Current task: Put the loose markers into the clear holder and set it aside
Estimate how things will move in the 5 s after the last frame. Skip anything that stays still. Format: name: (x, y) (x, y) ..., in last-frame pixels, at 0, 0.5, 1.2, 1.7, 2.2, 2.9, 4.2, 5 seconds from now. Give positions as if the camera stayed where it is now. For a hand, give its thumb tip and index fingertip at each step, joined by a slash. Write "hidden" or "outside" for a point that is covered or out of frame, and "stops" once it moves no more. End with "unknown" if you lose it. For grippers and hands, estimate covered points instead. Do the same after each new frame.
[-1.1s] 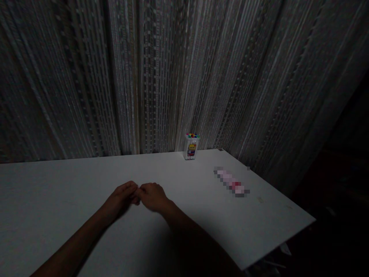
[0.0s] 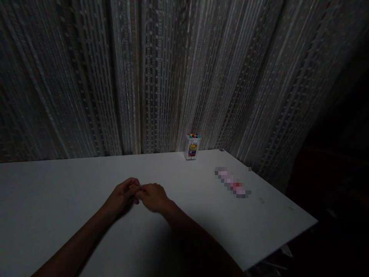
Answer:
left hand: (141, 185)/(138, 186) (140, 183)/(135, 192) (141, 184)/(137, 194) (142, 184)/(137, 192) (147, 183)/(143, 194) (144, 182)/(140, 193) (139, 185)/(136, 194) (139, 184)/(135, 193)
right hand: (136, 192)/(137, 196) (138, 189)/(139, 195) (139, 189)/(137, 199) (139, 190)/(137, 199) (145, 188)/(143, 195) (142, 189)/(138, 199) (136, 189)/(137, 200) (138, 190)/(135, 201)

